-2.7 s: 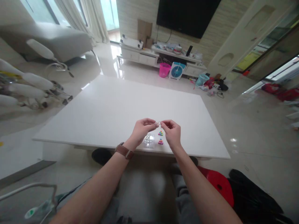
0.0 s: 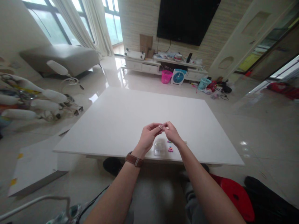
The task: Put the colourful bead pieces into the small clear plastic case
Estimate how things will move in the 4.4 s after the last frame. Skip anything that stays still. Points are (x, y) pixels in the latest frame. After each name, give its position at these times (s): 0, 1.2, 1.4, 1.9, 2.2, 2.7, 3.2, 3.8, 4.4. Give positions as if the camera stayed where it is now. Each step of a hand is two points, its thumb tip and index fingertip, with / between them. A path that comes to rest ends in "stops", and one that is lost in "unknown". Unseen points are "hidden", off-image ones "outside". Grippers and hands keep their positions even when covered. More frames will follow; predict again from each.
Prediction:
small silver earring: (162, 128) (167, 133) (166, 133) (165, 133) (166, 134) (167, 134) (167, 134) (167, 135) (158, 144)
left hand: (164, 127)/(162, 126) (171, 132)/(168, 132) (170, 131)/(167, 132) (169, 134)/(167, 133) (169, 135)/(167, 134) (171, 136)/(169, 136) (170, 134)/(166, 133) (169, 135)/(166, 134) (156, 130)/(157, 129)
right hand: (162, 126)/(162, 127) (168, 133)/(168, 131) (168, 133)/(166, 133) (166, 134)/(166, 134) (166, 135)/(166, 133) (166, 136)/(167, 133) (167, 134)/(170, 132) (166, 136)/(169, 133) (160, 143)/(157, 141)

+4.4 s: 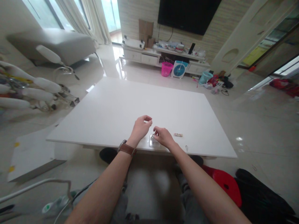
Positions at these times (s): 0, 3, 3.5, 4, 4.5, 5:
left hand: (151, 121)/(152, 121) (154, 120)/(157, 120) (140, 108)/(157, 103) (159, 110)/(173, 105) (180, 133)/(181, 109) (179, 132)/(180, 109)

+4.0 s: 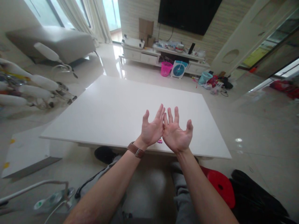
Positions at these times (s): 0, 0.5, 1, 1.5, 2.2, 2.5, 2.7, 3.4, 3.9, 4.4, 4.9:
left hand: (149, 109)/(165, 104) (170, 132)/(172, 108) stops

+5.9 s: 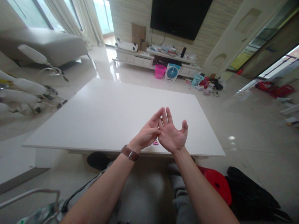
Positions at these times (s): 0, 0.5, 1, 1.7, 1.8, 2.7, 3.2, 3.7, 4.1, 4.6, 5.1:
left hand: (162, 134)/(165, 110) (163, 133)/(165, 110) (162, 134)/(165, 109) (163, 134)/(165, 110) (163, 134)/(165, 110) (163, 133)/(165, 110) (163, 133)/(165, 110) (157, 125)/(159, 113) (142, 143)/(148, 129) (138, 150)/(144, 133) (137, 145)/(145, 132)
right hand: (183, 118)/(171, 108) (183, 119)/(171, 108) (183, 119)/(169, 108) (184, 119)/(171, 108) (184, 119)/(171, 107) (185, 119)/(170, 108) (184, 118)/(168, 108) (171, 117)/(166, 112) (173, 135)/(171, 133) (173, 138)/(169, 135) (172, 136)/(169, 135)

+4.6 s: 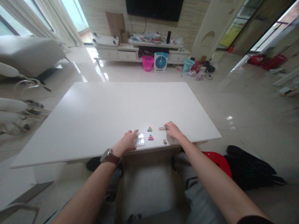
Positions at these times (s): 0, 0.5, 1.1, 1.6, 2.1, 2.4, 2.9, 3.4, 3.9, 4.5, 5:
small pale beaded earring: (165, 128) (165, 129) (164, 130) (164, 131) (152, 126) (146, 128) (145, 126) stops
left hand: (133, 149)/(138, 131) (132, 144)/(138, 129) (133, 141)/(138, 128) (135, 141)/(139, 129) (142, 131)/(144, 126) (148, 126)/(150, 127) (147, 126)/(145, 125) (146, 125)/(144, 123) (145, 123)/(142, 122) stops
right hand: (169, 130)/(164, 128) (167, 128)/(165, 128) (165, 131)/(164, 129) (166, 133)/(165, 132) (151, 128)/(154, 126) (145, 126)/(149, 126) (143, 125)/(146, 125) stops

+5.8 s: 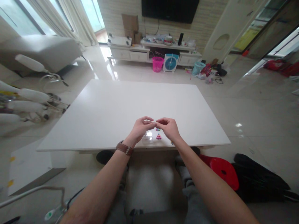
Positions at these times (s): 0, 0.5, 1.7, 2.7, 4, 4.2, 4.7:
small pale beaded earring: (156, 123) (156, 122) (156, 123) (154, 123) (146, 136) (146, 137) (148, 140)
left hand: (158, 123)/(153, 121) (158, 122)/(153, 120) (158, 122)/(157, 121) (157, 123)/(155, 121) (134, 122)/(137, 119) (135, 122)/(137, 119) (137, 123)/(140, 121)
right hand: (155, 123)/(155, 123) (156, 121)/(156, 121) (155, 122)/(155, 122) (154, 123)/(155, 123) (152, 138)/(150, 139) (151, 138)/(150, 140) (167, 128)/(167, 127)

